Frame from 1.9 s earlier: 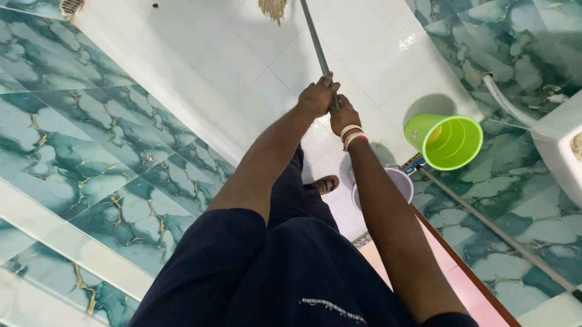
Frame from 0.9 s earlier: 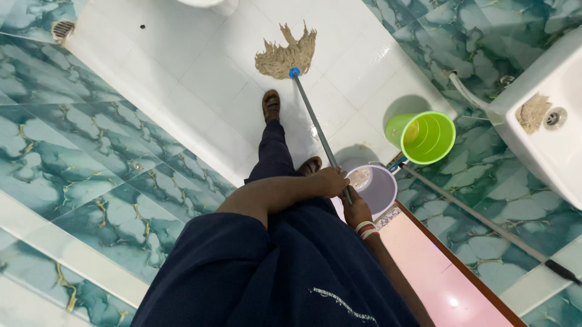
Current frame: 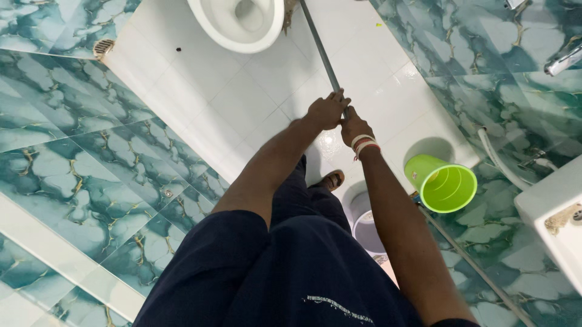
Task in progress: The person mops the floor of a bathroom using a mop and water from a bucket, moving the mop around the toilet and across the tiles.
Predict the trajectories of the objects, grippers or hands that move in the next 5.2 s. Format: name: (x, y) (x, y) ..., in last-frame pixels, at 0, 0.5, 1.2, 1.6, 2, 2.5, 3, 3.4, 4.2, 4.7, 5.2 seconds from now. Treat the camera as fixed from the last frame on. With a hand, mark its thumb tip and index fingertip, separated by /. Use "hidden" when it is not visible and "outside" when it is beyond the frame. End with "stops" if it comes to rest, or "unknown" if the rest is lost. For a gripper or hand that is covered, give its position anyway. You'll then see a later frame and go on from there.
string mop with grey handle: (316, 38) (340, 111) (314, 21) outside outside (322, 59) outside outside (331, 94) (318, 52) (306, 4)
left hand: (340, 123)/(348, 99) (373, 198)/(376, 181) (351, 118)/(355, 108) (322, 20)/(326, 4) (349, 98)/(354, 78) (365, 158)/(366, 148) (338, 86)/(340, 76) (321, 8)/outside (357, 193)/(367, 182) (329, 153)/(340, 143) (308, 86)/(321, 77)
right hand: (344, 122)/(347, 113) (373, 200)/(377, 186) (353, 120)/(359, 109) (320, 19)/(325, 4) (350, 94)/(354, 81) (367, 162)/(369, 147) (341, 85)/(343, 74) (321, 1)/(324, 1) (365, 199)/(371, 183) (332, 161)/(340, 142) (311, 93)/(319, 72)

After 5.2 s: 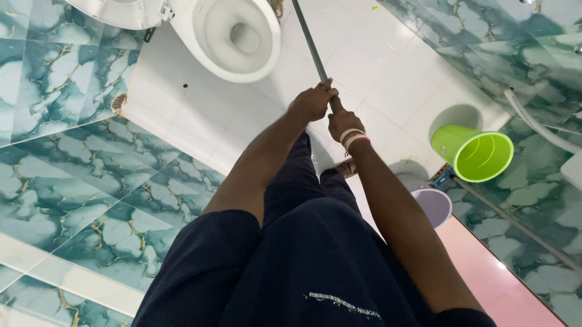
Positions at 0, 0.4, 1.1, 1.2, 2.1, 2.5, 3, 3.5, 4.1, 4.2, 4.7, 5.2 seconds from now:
string mop with grey handle: (306, 35) (332, 84) (359, 156) (357, 146) (363, 124) (390, 191) (383, 174) (370, 125) (388, 177) (398, 194) (413, 214) (408, 127)
left hand: (325, 107)/(335, 95) (354, 168)/(370, 152) (383, 241)/(386, 232) (380, 231)/(384, 222) (387, 200)/(391, 184) (421, 265)/(423, 255) (405, 253)/(408, 244) (384, 178)/(391, 165) (408, 250)/(419, 232) (413, 266)/(426, 249) (425, 284)/(435, 278) (419, 189)/(419, 183)
right hand: (331, 118)/(335, 96) (367, 179)/(372, 157) (388, 247)/(390, 229) (384, 238)/(388, 220) (391, 206)/(394, 189) (427, 269)/(428, 252) (409, 261)/(413, 243) (390, 185)/(393, 175) (417, 257)/(421, 244) (425, 273)/(429, 259) (432, 292)/(434, 279) (426, 205)/(430, 189)

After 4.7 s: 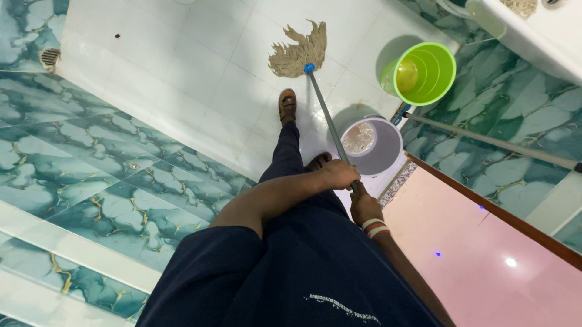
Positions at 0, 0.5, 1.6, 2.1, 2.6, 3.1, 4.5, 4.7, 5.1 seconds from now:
string mop with grey handle: (321, 100) outside (317, 79) (289, 28) outside outside outside outside outside
left hand: (346, 187)/(358, 180) (325, 70)/(326, 66) (364, 164)/(367, 158) (346, 106)/(346, 105) (275, 12)/(278, 6) (317, 66)/(321, 47) outside outside outside
right hand: (353, 194)/(357, 182) (326, 77)/(332, 62) (373, 173)/(374, 156) (354, 113)/(348, 93) (275, 16)/outside (319, 67)/(315, 44) outside outside outside

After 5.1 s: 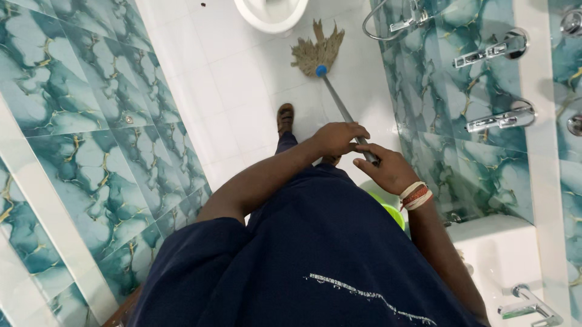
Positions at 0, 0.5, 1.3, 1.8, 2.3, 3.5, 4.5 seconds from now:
string mop with grey handle: (332, 91) (340, 133) (335, 195) outside outside outside outside
left hand: (361, 151)/(366, 138) (339, 167)/(351, 156) (322, 225)/(334, 225) outside outside outside outside
right hand: (357, 161)/(359, 148) (339, 163)/(349, 152) (330, 250)/(333, 259) outside outside outside outside

